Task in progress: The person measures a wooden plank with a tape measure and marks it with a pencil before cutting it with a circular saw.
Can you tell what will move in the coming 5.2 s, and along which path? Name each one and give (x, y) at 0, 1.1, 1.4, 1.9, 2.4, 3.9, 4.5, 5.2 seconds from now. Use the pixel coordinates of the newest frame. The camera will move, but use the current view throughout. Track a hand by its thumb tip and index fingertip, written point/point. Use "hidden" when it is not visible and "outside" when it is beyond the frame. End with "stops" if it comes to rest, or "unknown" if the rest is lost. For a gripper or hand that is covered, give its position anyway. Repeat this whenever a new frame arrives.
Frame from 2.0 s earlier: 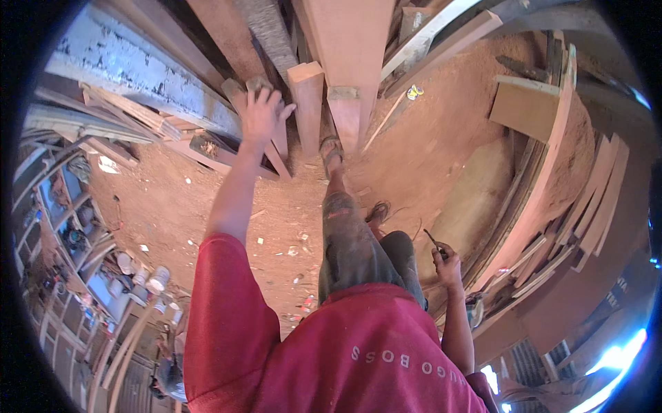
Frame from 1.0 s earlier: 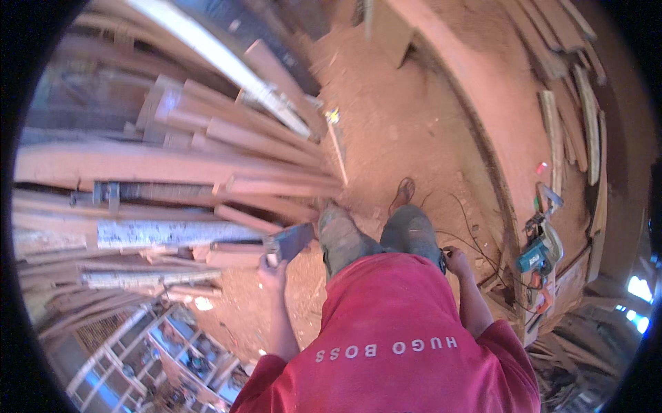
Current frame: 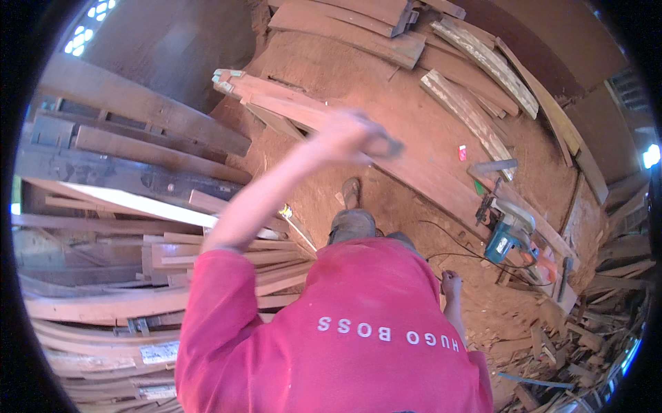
wooden plank with a dark weathered side: (336, 128) (275, 101) (279, 98) stops
black tape measure with yellow blade: (445, 281) (443, 217) (441, 198) (441, 196) (441, 196) (409, 166) hidden hidden
left hand: (366, 154)/(382, 135) (313, 127)/(327, 119) (315, 134)/(303, 112) (331, 204)/(320, 195) (352, 182)/(345, 181) (379, 149)/(379, 151) (359, 176)/(354, 181) (380, 225)/(372, 225)
right hand: (443, 271)/(445, 271) (437, 211)/(444, 209) (438, 199)/(444, 185) (446, 191)/(451, 184) (459, 176)/(461, 173) (400, 172)/(414, 166) (520, 233)/(523, 233) (542, 286)/(546, 285)

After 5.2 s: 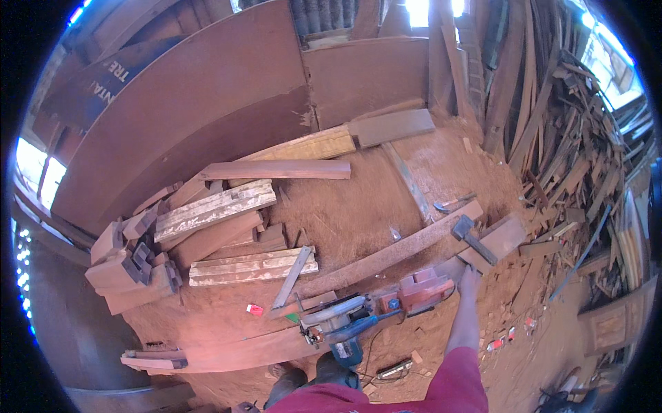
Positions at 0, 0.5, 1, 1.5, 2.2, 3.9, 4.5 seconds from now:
black tape measure with yellow blade: hidden (262, 405) (239, 390) (200, 393) (181, 377) (179, 373) (181, 378)
black pen: hidden hidden (236, 358) (192, 370) (174, 350) (168, 347) (160, 306)
left hand: (258, 407)/(257, 409) (268, 407)/(265, 404) (241, 393)/(241, 383) (201, 389)/(200, 386) (176, 373)/(178, 374) (176, 371)/(179, 371) (176, 375)/(179, 377)
right hand: (466, 272)/(470, 265) (473, 273)/(477, 271) (237, 367)/(239, 357) (197, 380)/(198, 376) (178, 361)/(179, 357) (175, 358)/(177, 356) (161, 310)/(162, 309)

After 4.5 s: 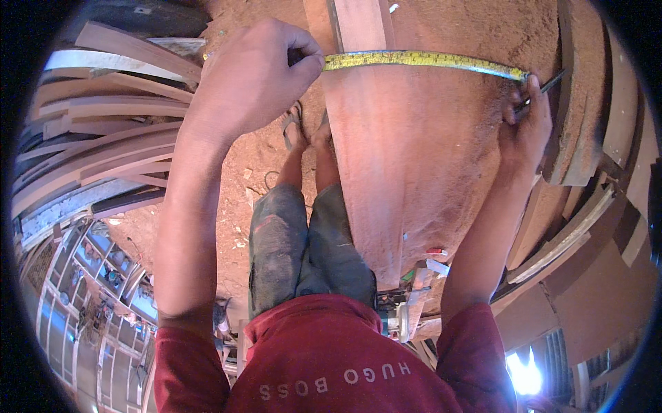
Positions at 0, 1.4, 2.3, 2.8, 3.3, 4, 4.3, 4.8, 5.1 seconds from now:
black tape measure with yellow blade: (298, 59) (316, 53) (314, 53) (316, 60) (315, 56) (313, 53) stops
black pen: (541, 91) (442, 41) stops
left hand: (311, 59)/(303, 54) (334, 57)/(318, 59) (335, 59)/(323, 59) (330, 65)/(318, 61) (331, 60)/(324, 60) stops
right hand: (533, 81)/(528, 73) (401, 52)/(398, 54) (399, 55)/(397, 59) (404, 52)/(399, 67) (400, 54)/(397, 60) (399, 53)/(394, 57) (399, 54)/(395, 57) (400, 52)/(395, 55) (403, 46)/(397, 61)

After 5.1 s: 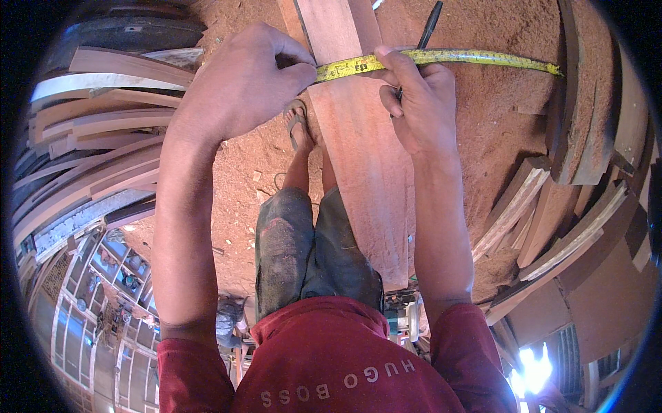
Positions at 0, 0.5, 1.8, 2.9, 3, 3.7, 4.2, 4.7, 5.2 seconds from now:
smooth reddish wooden plank: hidden hidden (136, 189) (136, 189) (130, 182) (172, 208) (126, 278) hidden hidden
black tape measure with yellow blade: (287, 64) (285, 63) (272, 208) (282, 170) (269, 165) (263, 196) (328, 241) (357, 322) (361, 412)
black pen: (426, 35) (426, 35) (301, 198) (277, 156) (265, 151) (262, 183) (316, 263) (363, 323) outside
left hand: (305, 72)/(300, 68) (305, 68)/(293, 68) (239, 187)/(257, 187) (102, 194)/(93, 184) (107, 197)/(94, 191) (162, 240)/(148, 230) (126, 348)/(95, 335) unknown
right hand: (383, 46)/(379, 63) (379, 48)/(380, 66) (284, 193)/(289, 198) (272, 186)/(288, 170) (263, 183)/(274, 168) (253, 210)/(271, 195) (320, 239)/(326, 240) (342, 320)/(364, 313) (345, 407)/outside

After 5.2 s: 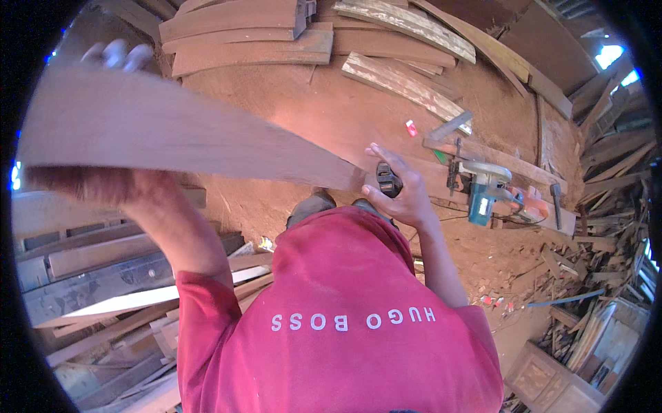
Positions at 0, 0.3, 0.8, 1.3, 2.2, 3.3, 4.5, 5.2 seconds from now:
wooden plank with a dark weathered side: (202, 140) (202, 140) (202, 140) (204, 148) (172, 145) (256, 302) (277, 359) hidden
smooth reddish wooden plank: (197, 129) (247, 29) (300, 20) (457, 135) (448, 125) (387, 68) (349, 51) (366, 111)
black tape measure with yellow blade: (388, 179) (348, 131) (309, 51) (468, 135) (481, 127) (435, 56) outside (419, 118)
black pen: (387, 165) (372, 135) hidden hidden (505, 116) (458, 33) hidden (459, 112)
right hand: (366, 186)/(375, 147) (307, 154)/(327, 93) (256, 79)/(306, 26) (471, 102)/(501, 108) (486, 96)/(497, 99) (419, 30)/(433, 18) outside/(363, 1) (431, 82)/(432, 83)

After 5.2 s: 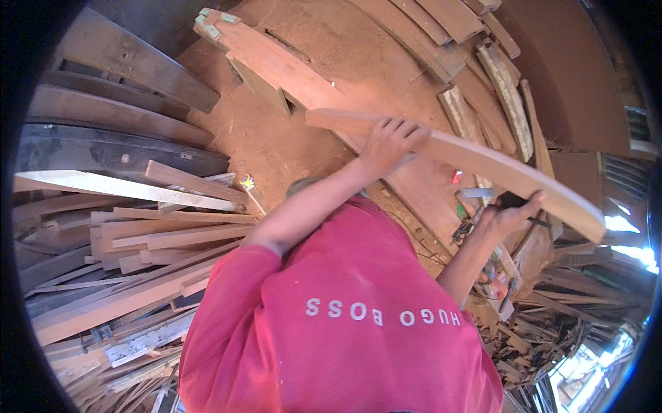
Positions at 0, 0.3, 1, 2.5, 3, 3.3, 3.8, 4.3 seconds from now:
smooth reddish wooden plank: (465, 157) (408, 161) (289, 86) (339, 112) stops
black tape measure with yellow blade: (510, 202) (443, 212) (415, 192) (367, 167) (337, 150) (342, 141) stops
black pen: (536, 221) (502, 207) (433, 183) (374, 149) (401, 92) (386, 113) (390, 103) (362, 118)
left hand: (413, 161)/(425, 131) (385, 146)/(401, 137) (271, 71)/(283, 69) (377, 172)/(358, 147) (343, 143)/(337, 144) (347, 135)/(341, 137) (341, 140)/(337, 142) (343, 137)/(341, 137)
right hand: (540, 196)/(530, 186) (463, 201)/(449, 198) (427, 178)/(417, 183) (372, 165)/(362, 158) (392, 100)/(392, 96) (385, 113)/(376, 107) (387, 105)/(384, 102) (363, 119)/(360, 117)

